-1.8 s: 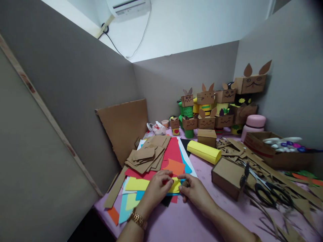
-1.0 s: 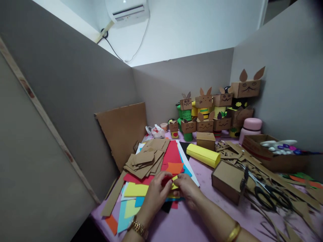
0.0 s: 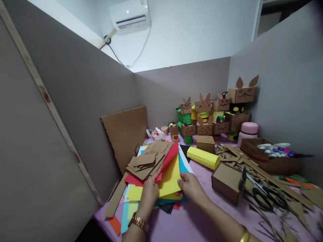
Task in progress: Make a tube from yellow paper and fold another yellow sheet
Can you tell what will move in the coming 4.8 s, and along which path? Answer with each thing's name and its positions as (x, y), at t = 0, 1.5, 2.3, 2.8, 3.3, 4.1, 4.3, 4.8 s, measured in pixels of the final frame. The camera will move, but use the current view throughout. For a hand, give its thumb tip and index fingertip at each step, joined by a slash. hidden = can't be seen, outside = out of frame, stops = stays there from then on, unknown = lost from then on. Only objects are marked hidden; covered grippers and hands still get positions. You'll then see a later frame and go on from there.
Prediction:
large yellow paper sheet: (171, 177) hidden outside outside outside outside outside outside
red paper sheet: (168, 159) (172, 191) stops

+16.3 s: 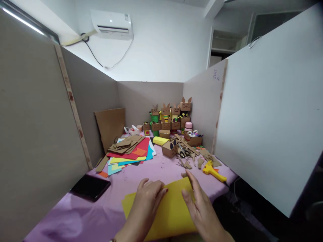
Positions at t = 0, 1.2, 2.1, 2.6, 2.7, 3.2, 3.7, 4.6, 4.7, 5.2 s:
large yellow paper sheet: (169, 212) (166, 185) (171, 182) (167, 188) (168, 190) (171, 189) (174, 192) (171, 193) (171, 194) (173, 195)
left hand: (164, 188)/(164, 197) (150, 164)/(150, 166) (149, 164)/(150, 163) (148, 168)/(149, 169) (149, 171)/(149, 172) (167, 180)/(169, 172) (173, 186)/(172, 175) (169, 184)/(171, 175) stops
right hand: (182, 190)/(185, 172) (180, 161)/(179, 166) (186, 162)/(186, 160) (181, 166)/(179, 167) (180, 168)/(179, 170) (180, 170)/(178, 171) (182, 171)/(180, 170) (171, 181)/(174, 173) (175, 182)/(176, 173) (179, 182)/(181, 173)

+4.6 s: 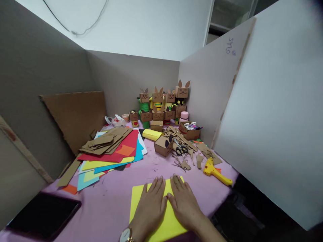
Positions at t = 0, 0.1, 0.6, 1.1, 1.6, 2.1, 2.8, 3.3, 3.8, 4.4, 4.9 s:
right hand: (167, 194)/(169, 179) (172, 193)/(172, 178) (177, 192)/(177, 178) (177, 193)/(177, 180) (177, 194)/(176, 181) (177, 194)/(176, 182) (177, 195)/(176, 182) (177, 194)/(176, 182) (159, 210)/(160, 188) (178, 183)/(177, 181) (176, 184)/(177, 182)

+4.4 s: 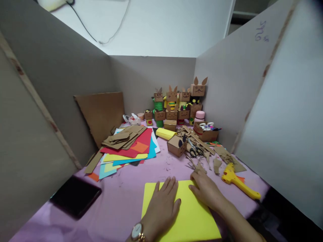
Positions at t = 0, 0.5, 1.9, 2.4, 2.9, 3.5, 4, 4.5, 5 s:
large yellow paper sheet: (184, 212) (181, 213) (170, 183) (168, 182) (172, 187) (173, 187) (174, 190) (173, 197) (173, 195)
left hand: (179, 201)/(180, 183) (173, 201)/(177, 184) (150, 174)/(150, 180) (150, 178)/(150, 177) (152, 177)/(147, 180) (151, 172)/(149, 176) (149, 173)/(148, 178) (150, 172)/(151, 175) (153, 173)/(151, 176)

